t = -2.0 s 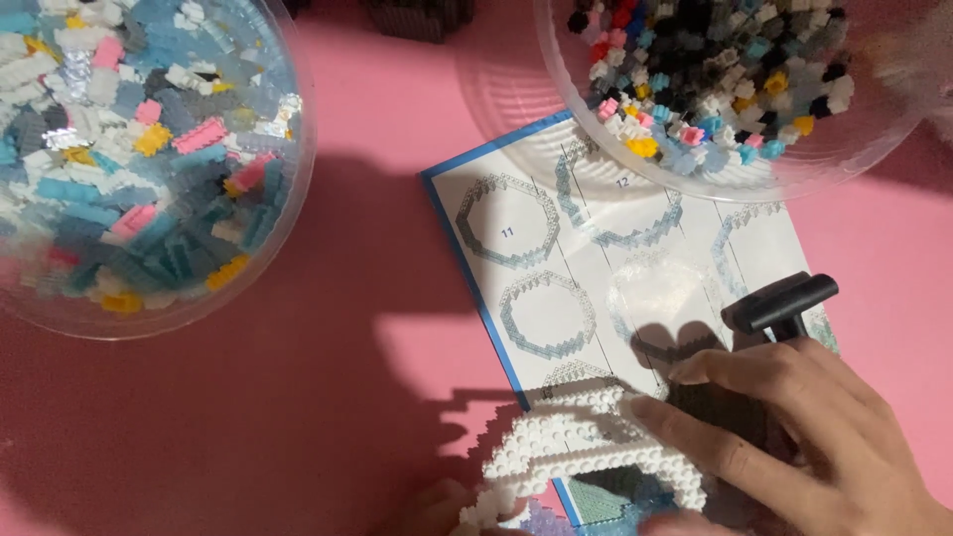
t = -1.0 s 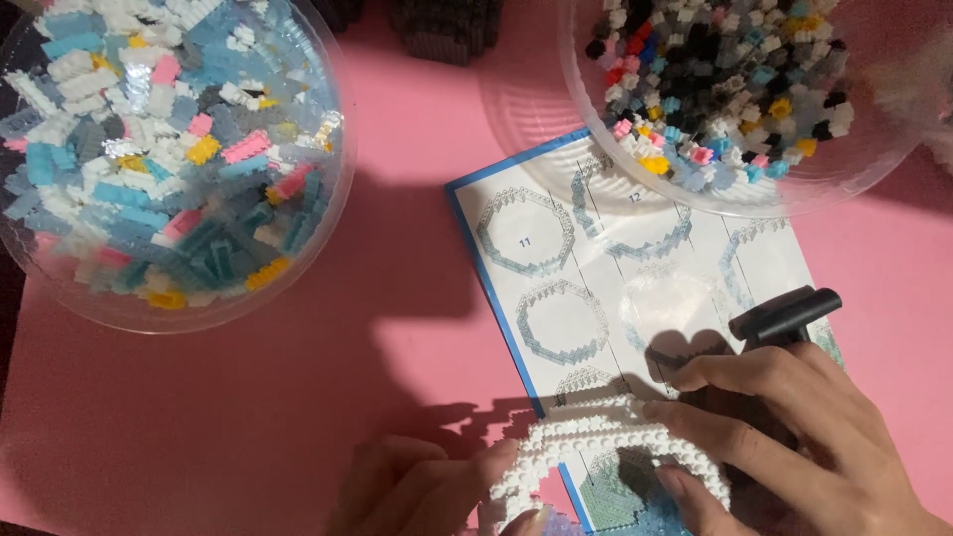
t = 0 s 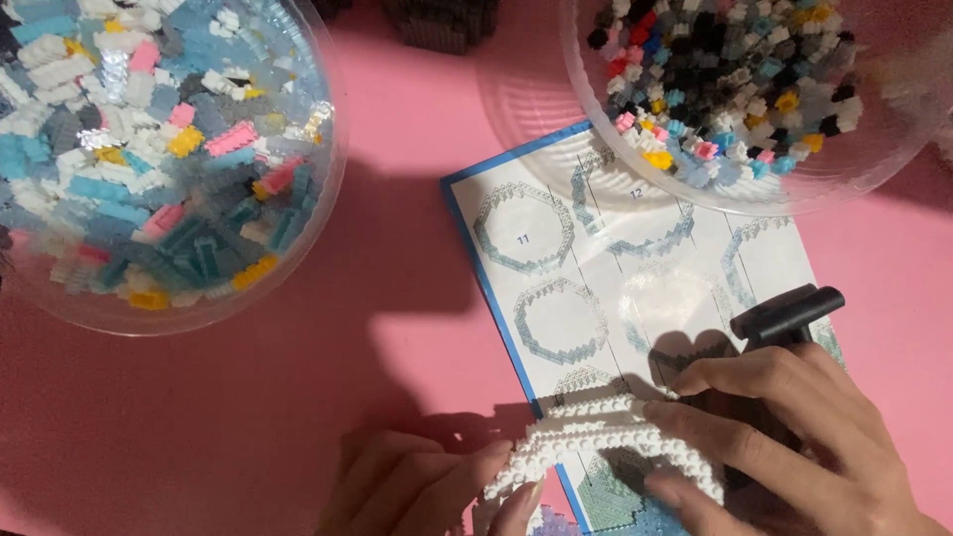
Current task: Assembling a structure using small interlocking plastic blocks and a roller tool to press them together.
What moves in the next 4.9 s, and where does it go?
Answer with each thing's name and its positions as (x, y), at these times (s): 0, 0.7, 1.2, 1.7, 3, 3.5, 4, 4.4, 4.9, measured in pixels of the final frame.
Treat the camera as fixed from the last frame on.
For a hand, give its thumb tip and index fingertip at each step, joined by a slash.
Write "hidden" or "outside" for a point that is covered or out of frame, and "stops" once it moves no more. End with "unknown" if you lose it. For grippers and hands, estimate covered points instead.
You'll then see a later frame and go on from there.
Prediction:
white and blue block ring: (603, 484) (598, 484) (606, 485) (611, 473) (620, 475) (621, 475) (619, 477) (620, 480) (607, 516)
left hand: (520, 470)/(505, 454) (509, 498)/(498, 484) (523, 488)/(521, 479) (535, 439)/(512, 421) (537, 430)/(537, 407) (541, 414)/(537, 407) (581, 445)/(559, 399) (580, 414)/(586, 395) (566, 467)/(586, 394)
right hand: (646, 480)/(644, 402) (689, 480)/(643, 411) (642, 461)/(671, 436) (654, 423)/(680, 399) (656, 422)/(659, 388) (654, 420)/(655, 388) (654, 423)/(653, 394) (647, 432)/(655, 398) (660, 534)/(617, 383)

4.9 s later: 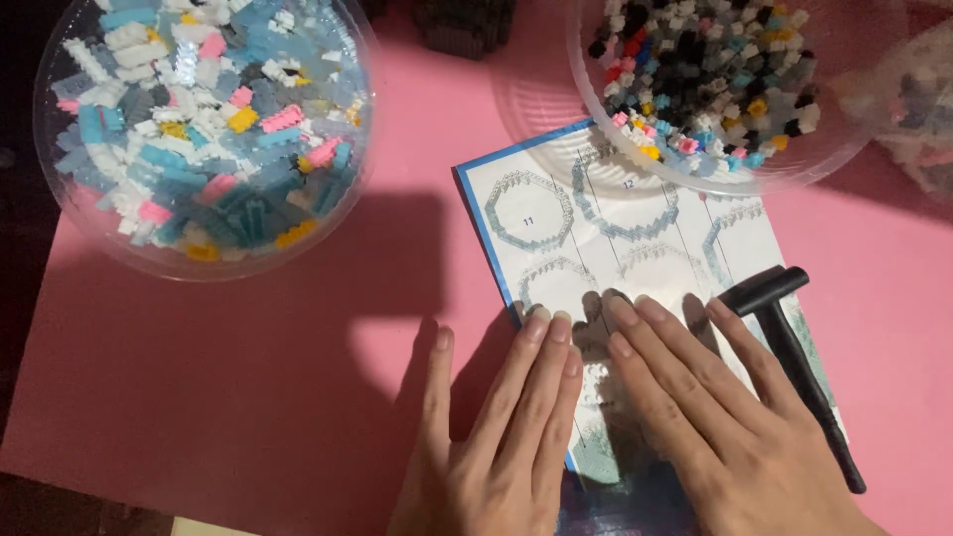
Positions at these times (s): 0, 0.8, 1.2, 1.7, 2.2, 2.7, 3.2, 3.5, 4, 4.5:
white and blue block ring: (599, 454) (603, 464) (603, 466) (602, 461) (603, 466) (605, 476) (607, 473) (608, 471) (606, 481) (621, 491)
left hand: (563, 413)/(581, 351) (566, 426)/(582, 354) (561, 414)/(584, 346) (565, 401)/(584, 343) (567, 427)/(579, 351) (563, 439)/(583, 350) (574, 436)/(581, 346) (564, 420)/(583, 346) outside/(567, 379) outside/(556, 385)
right hand: (644, 467)/(608, 341) outside/(610, 349) outside/(611, 348) outside/(609, 342) outside/(613, 349) outside/(613, 362) outside/(608, 356) outside/(607, 355) outside/(615, 366) outside/(633, 468)

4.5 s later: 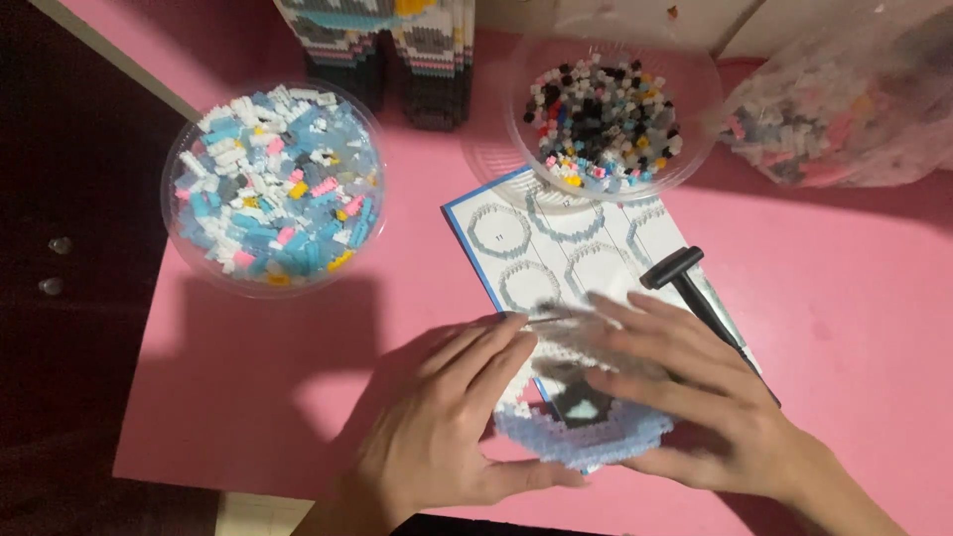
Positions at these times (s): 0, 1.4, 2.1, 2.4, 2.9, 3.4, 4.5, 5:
white and blue block ring: (581, 395) (585, 341) (592, 340) (590, 342) (591, 344) (599, 347) (613, 352) (615, 357)
left hand: (585, 480)/(531, 335) (582, 372)/(577, 344) (584, 372)/(580, 344) (587, 376)/(582, 350) (591, 375)/(585, 347) (594, 380)/(582, 350) (625, 397)/(606, 353) (635, 389)/(630, 354)
right hand: (611, 464)/(586, 378) (613, 381)/(619, 347) (612, 377)/(619, 353) (609, 382)/(600, 353) (609, 377)/(594, 354) (617, 385)/(609, 350) (636, 389)/(629, 358) (632, 384)/(641, 366)

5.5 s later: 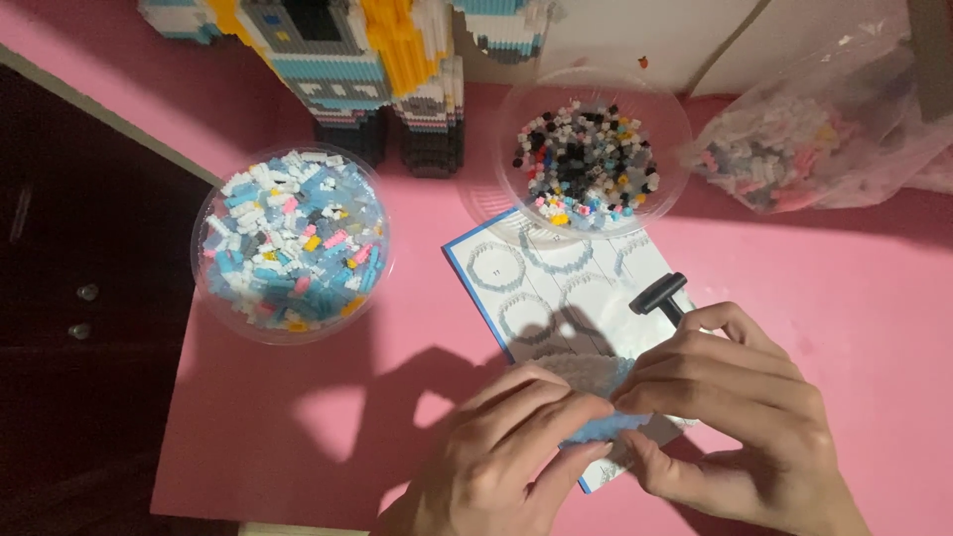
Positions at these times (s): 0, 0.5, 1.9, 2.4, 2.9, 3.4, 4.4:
left hand: (612, 431)/(609, 409) (601, 439)/(594, 394) (590, 450)/(593, 419) (587, 453)/(587, 424) (587, 443)/(584, 412) (602, 455)/(589, 403) (620, 456)/(599, 406)
right hand: (601, 436)/(621, 411) (649, 429)/(648, 402) (625, 451)/(635, 426) (629, 450)/(632, 433) (627, 449)/(639, 425) (641, 440)/(647, 406) (617, 442)/(619, 414)

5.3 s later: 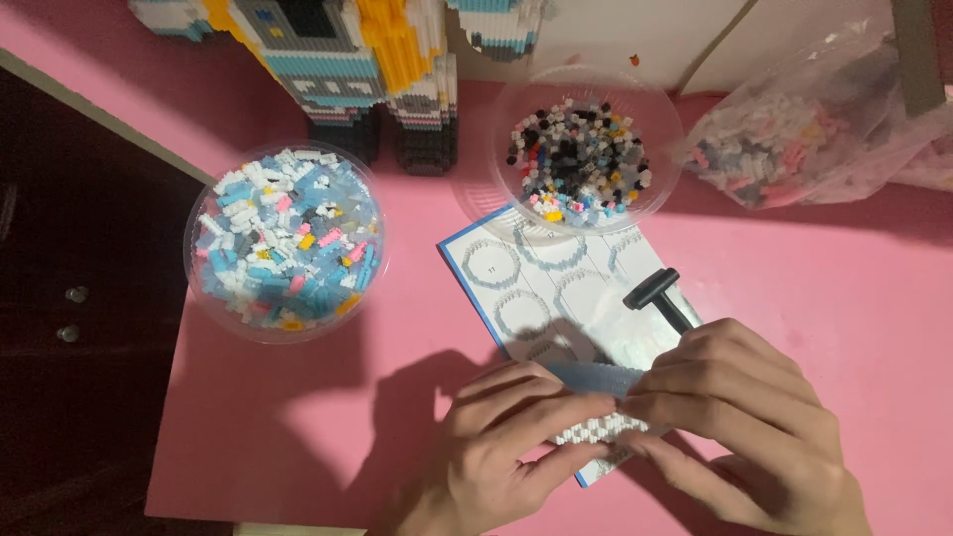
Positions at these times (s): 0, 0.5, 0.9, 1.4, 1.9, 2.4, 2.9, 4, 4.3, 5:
white and blue block ring: (596, 405) (589, 417) (588, 419) (595, 419) (596, 414) (593, 415) (592, 413) (591, 413) (590, 413) (578, 418)
left hand: (614, 437)/(605, 398) (604, 447)/(594, 390) (604, 449)/(598, 382) (605, 446)/(594, 383) (615, 450)/(598, 415) (614, 445)/(598, 417) (608, 438)/(590, 410) (605, 434)/(595, 407) (608, 436)/(593, 407) (594, 439)/(578, 416)
right hand: (614, 441)/(626, 411) (609, 441)/(624, 422) (613, 459)/(628, 427) (623, 447)/(639, 417) (615, 454)/(636, 423) (618, 449)/(633, 430) (621, 446)/(627, 421) (620, 440)/(625, 419) (617, 441)/(627, 421) (603, 448)/(614, 421)

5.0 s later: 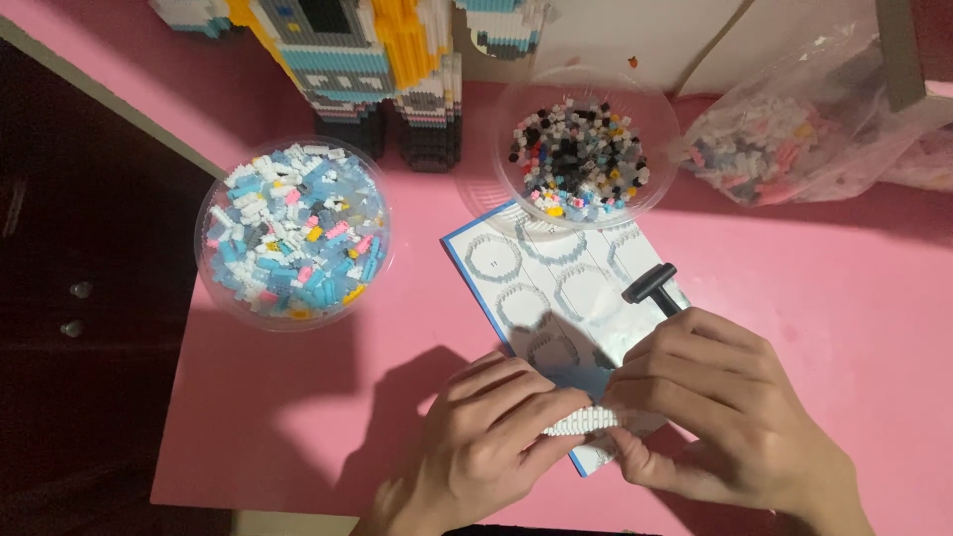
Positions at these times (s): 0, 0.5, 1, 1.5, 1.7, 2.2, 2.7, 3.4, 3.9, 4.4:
left hand: (596, 422)/(580, 400) (592, 415)/(578, 403) (582, 407)/(565, 408) (594, 426)/(558, 411) (594, 422)/(559, 412) (596, 425)/(563, 417) (587, 418)/(559, 416) (570, 410)/(553, 427) (581, 415)/(560, 416) (594, 429)/(575, 391)
right hand: (605, 429)/(615, 404) (597, 429)/(605, 402) (594, 431)/(607, 407) (600, 431)/(613, 408) (594, 434)/(605, 404) (600, 438)/(620, 418) (589, 443)/(603, 424) (584, 449)/(599, 423) (586, 448)/(600, 423) (593, 436)/(599, 402)

